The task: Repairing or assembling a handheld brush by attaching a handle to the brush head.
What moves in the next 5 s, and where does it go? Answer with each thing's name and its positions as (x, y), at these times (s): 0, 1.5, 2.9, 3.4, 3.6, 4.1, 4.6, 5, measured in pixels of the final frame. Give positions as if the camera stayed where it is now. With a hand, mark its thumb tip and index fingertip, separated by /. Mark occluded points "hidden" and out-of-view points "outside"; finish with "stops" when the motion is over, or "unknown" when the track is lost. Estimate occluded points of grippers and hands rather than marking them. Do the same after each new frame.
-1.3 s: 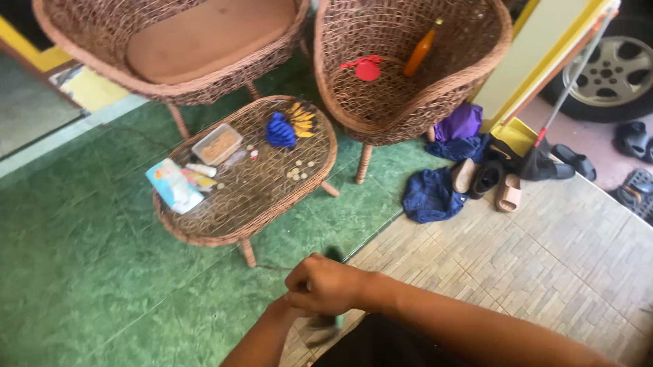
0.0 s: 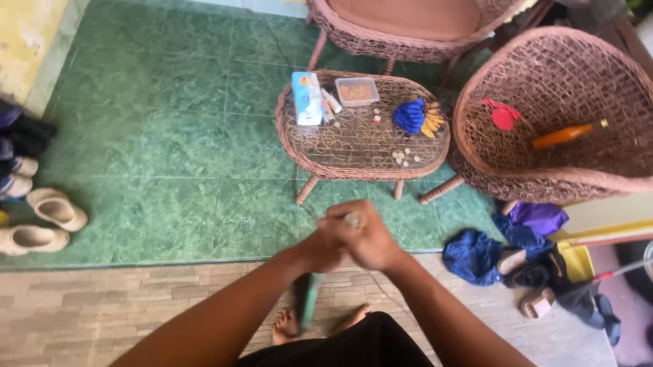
green broom with black bristles and white handle: (308, 296) (246, 238) (566, 350) (501, 246) (523, 303) (514, 204) outside outside
left hand: (346, 249)/(357, 245) (334, 260)/(333, 257) (566, 340)/(563, 336) (516, 296)/(534, 306) (519, 324)/(526, 322) (555, 287)/(558, 289) outside outside
right hand: (324, 225)/(335, 244) (357, 232)/(357, 251) outside (590, 277)/(583, 276) (582, 252)/(575, 253) (646, 272)/(639, 292) outside outside

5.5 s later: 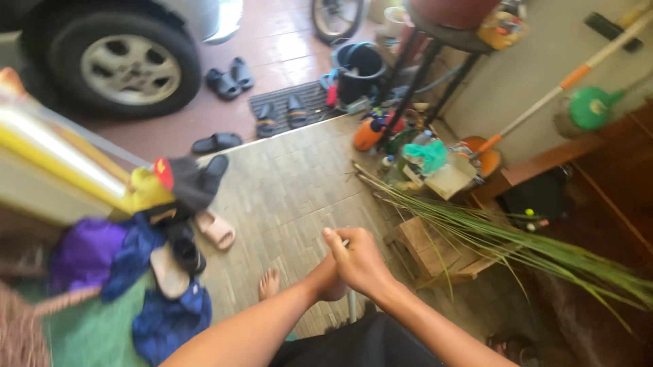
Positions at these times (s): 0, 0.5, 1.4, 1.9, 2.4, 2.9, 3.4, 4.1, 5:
green broom with black bristles and white handle: (351, 302) (289, 149) (260, 100) (225, 49) (234, 78) (256, 49) (298, 1) outside outside
left hand: (359, 270)/(370, 255) (327, 164)/(330, 166) (266, 122)/(264, 132) (253, 87)/(247, 85) (237, 86)/(236, 97) (272, 94)/(273, 86) (316, 58)/(326, 56) (314, 5)/(319, 8) outside/(304, 1)
right hand: (325, 232)/(332, 243) (320, 121)/(323, 145) (254, 49)/(270, 57) (226, 5)/(236, 20) (214, 2)/(223, 19) outside outside outside outside

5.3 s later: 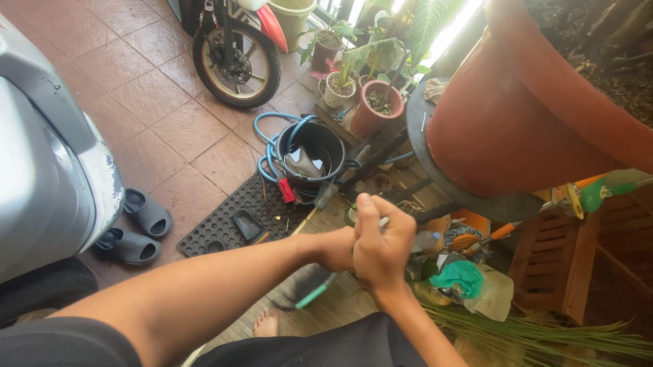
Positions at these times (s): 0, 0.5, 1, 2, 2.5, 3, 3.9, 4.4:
green broom with black bristles and white handle: (308, 288) (292, 227) (306, 265) (346, 356) outside outside outside outside
left hand: (365, 267)/(377, 249) (347, 255)/(342, 252) (377, 247)/(380, 236) (387, 344)/(394, 338) outside outside outside outside
right hand: (368, 196)/(365, 230) (366, 225)/(368, 252) (380, 200)/(382, 228) (392, 328)/(394, 352) outside outside outside outside

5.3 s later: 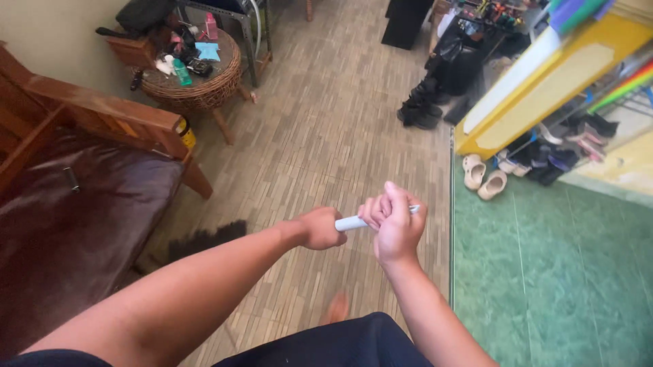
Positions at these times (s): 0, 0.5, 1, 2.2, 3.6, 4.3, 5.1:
green broom with black bristles and white handle: (265, 234) (304, 99) outside outside outside outside outside
left hand: (340, 240)/(333, 236) (347, 108)/(342, 112) (335, 26)/(329, 33) outside outside outside outside
right hand: (393, 183)/(394, 216) (369, 37)/(378, 57) outside outside outside outside outside

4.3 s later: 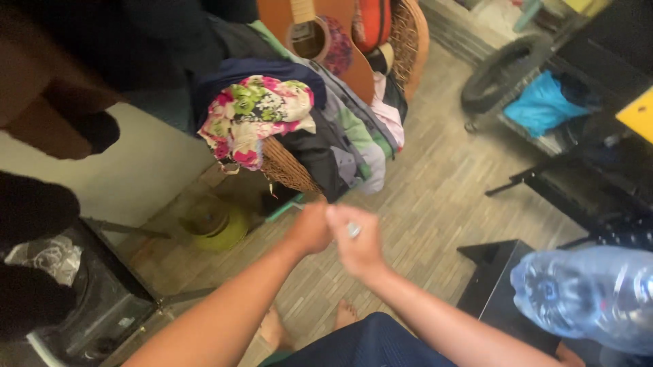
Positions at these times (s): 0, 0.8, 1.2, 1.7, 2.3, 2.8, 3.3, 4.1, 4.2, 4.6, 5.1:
green broom with black bristles and white handle: (286, 208) (270, 223) (270, 228) (260, 265) (255, 296) (224, 325) outside outside (276, 354) outside outside
left hand: (339, 221)/(336, 221) (330, 227)/(332, 217) (321, 242)/(325, 233) (318, 248)/(316, 237) (318, 256)/(320, 245) (289, 303)/(292, 290) (239, 338)/(235, 320) (262, 291)/(256, 271) (275, 291)/(269, 273) (291, 342)/(290, 334) (257, 311)/(258, 310)
right hand: (332, 212)/(333, 229) (315, 213)/(319, 227) (294, 227)/(302, 240) (303, 243)/(311, 255) (298, 259)/(316, 272) (239, 327)/(265, 329) (171, 327)/(207, 339) (158, 321)/(207, 336) (186, 332)/(222, 349) (262, 354)/(286, 366) outside

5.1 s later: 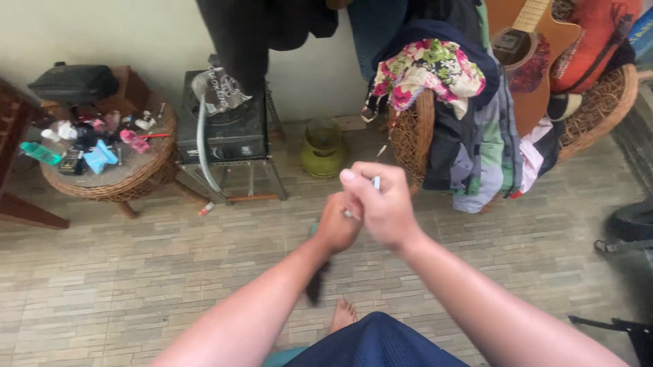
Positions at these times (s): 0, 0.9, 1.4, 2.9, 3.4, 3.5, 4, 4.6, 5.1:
green broom with black bristles and white handle: (317, 277) (161, 225) (257, 231) (131, 241) (120, 217) (145, 250) (48, 236) (198, 225) (173, 218)
left hand: (366, 211)/(365, 212) (260, 224)/(257, 221) (285, 213)/(291, 200) (230, 232)/(238, 225) (217, 193)/(225, 175) (213, 210)/(222, 195) (187, 222)/(181, 221) (231, 198)/(236, 192) (200, 219)/(206, 204)
right hand: (348, 173)/(355, 204) (236, 198)/(240, 214) (194, 162)/(218, 189) (213, 213)/(214, 222) (126, 170)/(150, 189) (127, 187)/(152, 206) (126, 206)/(136, 210) (128, 157)/(154, 176) (126, 184)/(140, 198)

